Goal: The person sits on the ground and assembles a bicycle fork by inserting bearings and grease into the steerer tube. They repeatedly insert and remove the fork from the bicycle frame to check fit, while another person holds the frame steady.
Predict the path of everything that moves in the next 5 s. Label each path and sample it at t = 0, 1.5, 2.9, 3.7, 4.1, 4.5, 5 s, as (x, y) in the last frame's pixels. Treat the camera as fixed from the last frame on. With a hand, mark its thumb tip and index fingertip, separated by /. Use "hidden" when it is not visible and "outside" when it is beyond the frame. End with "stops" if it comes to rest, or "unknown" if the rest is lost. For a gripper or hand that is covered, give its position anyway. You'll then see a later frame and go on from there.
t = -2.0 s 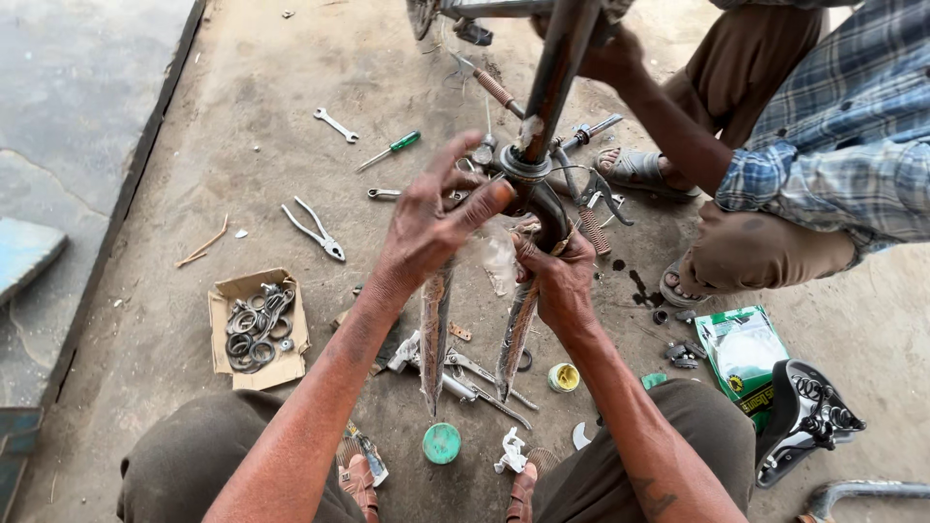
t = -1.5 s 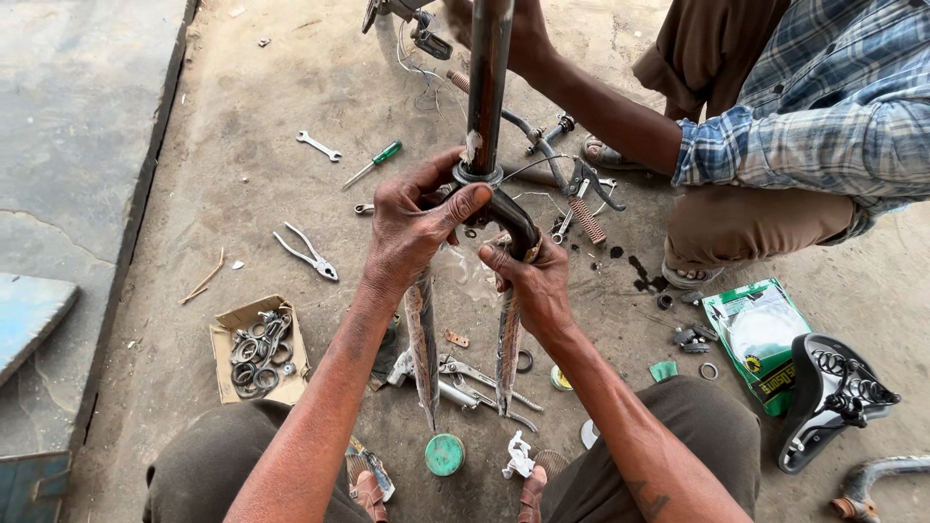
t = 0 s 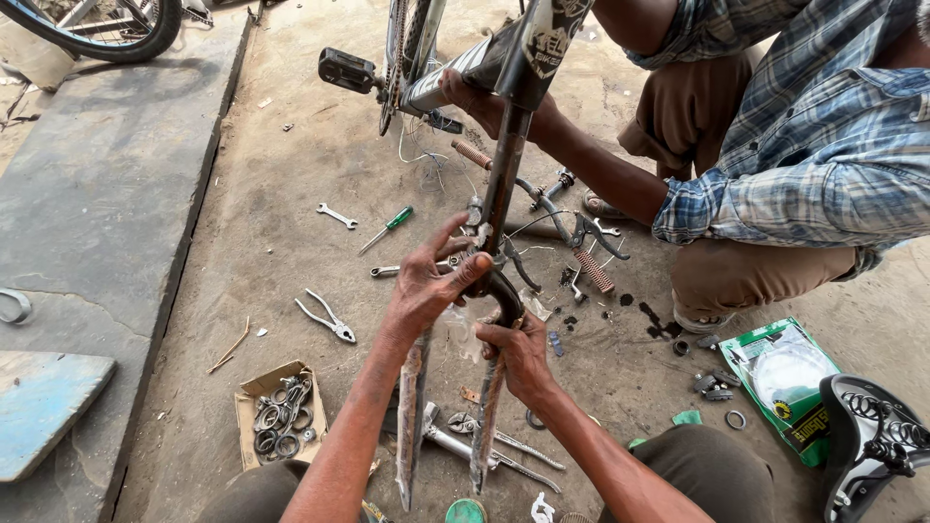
black bicycle fork with plastic-wrapped legs: (484, 273) (489, 239) (486, 277) (496, 313) (510, 327) (509, 340) (517, 348)
blue and black bicycle frame: (472, 70) (483, 59) (428, 53) (392, 56) (395, 63) (398, 69) (403, 86)
silver headset bearing cup: (484, 251) (489, 222) hidden hidden hidden hidden hidden
left hand: (479, 266)/(461, 218) (482, 50)/(428, 74) (495, 134)/(413, 72) (472, 163)/(392, 100) (480, 169)/(397, 112) (482, 183)/(399, 120) (489, 200)/(404, 143)
right hand: (480, 327)/(489, 324) (494, 274)/(502, 260) (470, 296)/(475, 282) (479, 326)/(484, 318) (493, 346)/(497, 326) (494, 358)/(492, 331) (500, 352)/(505, 330)

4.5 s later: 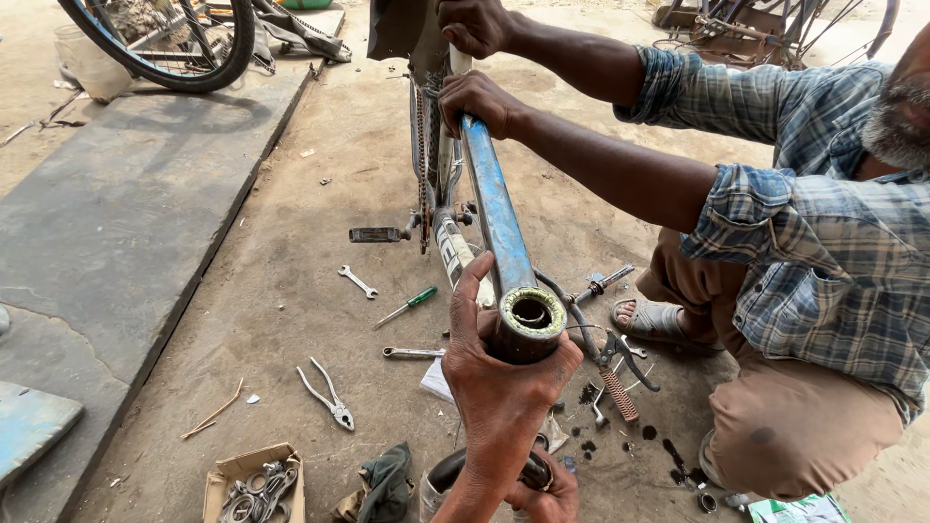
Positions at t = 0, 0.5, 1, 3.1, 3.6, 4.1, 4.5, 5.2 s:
black bicycle fork with plastic-wrapped legs: (529, 469) (532, 475) (450, 484) (484, 402) (477, 399) (501, 387) (524, 375) (552, 364)
blue and black bicycle frame: (494, 203) (494, 217) (494, 225) hidden hidden hidden (550, 329) (545, 347)
left hand: (567, 340)/(488, 258) (570, 357)/(487, 278) (571, 376)/(480, 297) unknown
right hand: (510, 489)/(511, 455) (512, 476)/(521, 450) (514, 480)/(516, 466) (489, 451)/(510, 396) (513, 467)/(539, 400) (547, 464)/(560, 455) (596, 425)/(604, 399) (549, 332)/(574, 293)

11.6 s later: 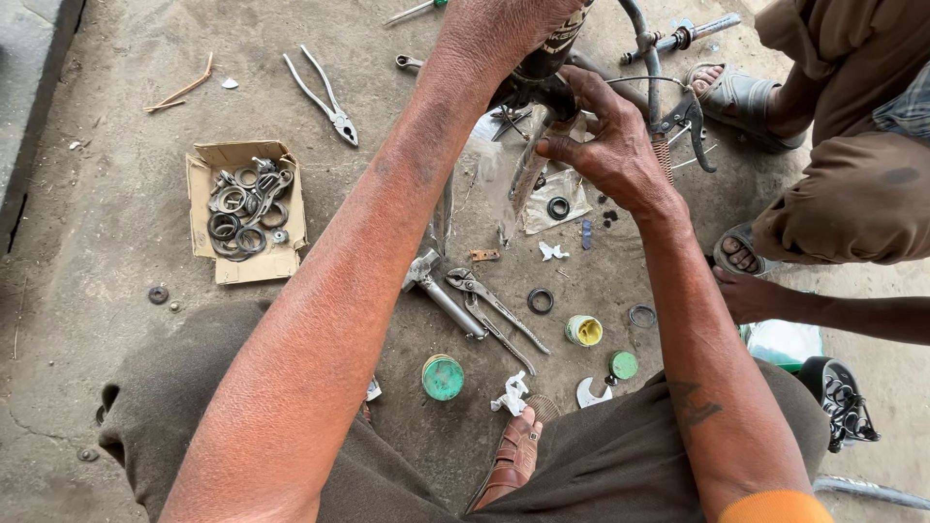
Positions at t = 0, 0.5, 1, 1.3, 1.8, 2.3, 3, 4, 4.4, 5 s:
black bicycle fork with plastic-wrapped legs: (541, 93) (537, 90) (544, 90) (549, 97) (544, 96) (537, 86) (517, 87) (566, 59) (579, 49) (574, 70)
blue and black bicycle frame: hidden hidden (560, 25) outside outside outside outside stops
silver headset bearing cup: hidden hidden hidden hidden hidden hidden (526, 69) (582, 38) (590, 28) (588, 45)
right hand: (534, 152)/(557, 70) (524, 148)/(544, 75) (523, 136)/(535, 111) (523, 134)/(533, 112) (526, 132)/(535, 113) (524, 134)/(538, 114) (521, 140)/(542, 117) (543, 148)/(554, 137) (560, 159)/(569, 142) (558, 141)/(563, 142)

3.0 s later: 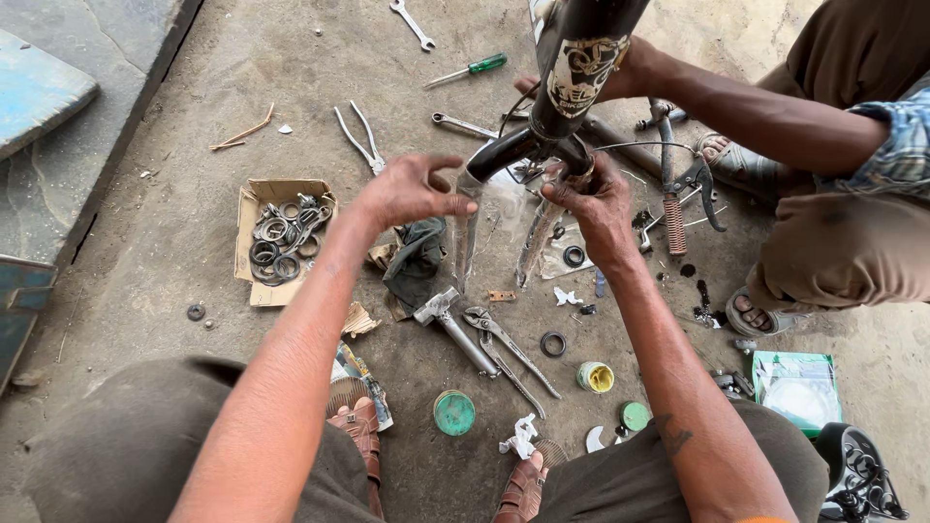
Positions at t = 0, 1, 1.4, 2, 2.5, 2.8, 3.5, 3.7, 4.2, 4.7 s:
black bicycle fork with plastic-wrapped legs: (541, 145) (585, 124) (597, 117) (592, 134) (542, 147) (476, 203) (535, 272) (567, 264) (516, 271) (429, 238)
silver headset bearing cup: (549, 131) (599, 108) (605, 98) (604, 111) (562, 133) (467, 193) outside hidden hidden hidden
left hand: (475, 207)/(460, 160) (533, 196)/(538, 183) (522, 122)/(570, 121) (558, 103)/(603, 115) (509, 128)/(548, 146) (416, 181)/(486, 180) (506, 263)/(543, 203) (499, 273)/(559, 224) (449, 267)/(510, 230) (375, 231)/(440, 202)
right hand: (542, 191)/(562, 173) (561, 200)/(573, 191) (577, 211)/(586, 196) (576, 194)/(580, 196) (505, 235)/(504, 223) (533, 257)/(539, 174) (525, 396)/(600, 148) (572, 471)/(790, 159) unknown

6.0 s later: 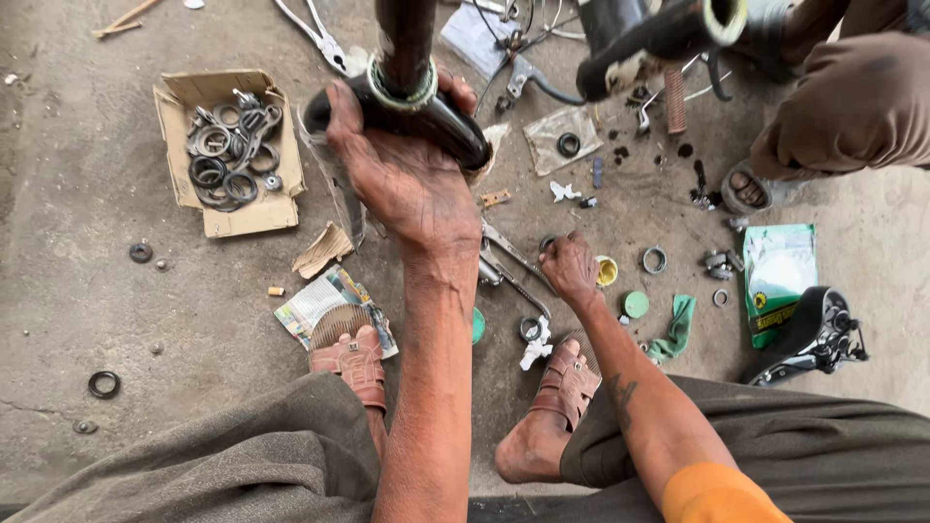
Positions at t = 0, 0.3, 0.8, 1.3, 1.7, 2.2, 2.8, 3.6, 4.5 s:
black bicycle fork with plastic-wrapped legs: (400, 110) (410, 105) (425, 100) (433, 103) (429, 94) (438, 93) (426, 93) (422, 91) (422, 86)
dark headset bearing cup: (551, 247) (551, 221) (573, 174) (691, 52) hidden outside (438, 73) (440, 68) (439, 62)
left hand: (327, 103)/(399, 69) (333, 97)/(411, 66) (351, 96)/(430, 74) (362, 97)/(422, 69) (361, 104)/(428, 72) (364, 98)/(429, 66) (375, 100)/(433, 66) (373, 104)/(441, 69) (390, 97)/(434, 62)
right hand: (542, 251)/(549, 249) (552, 221)/(548, 220) (621, 176)/(577, 162) (759, 102)/(758, 27) unknown

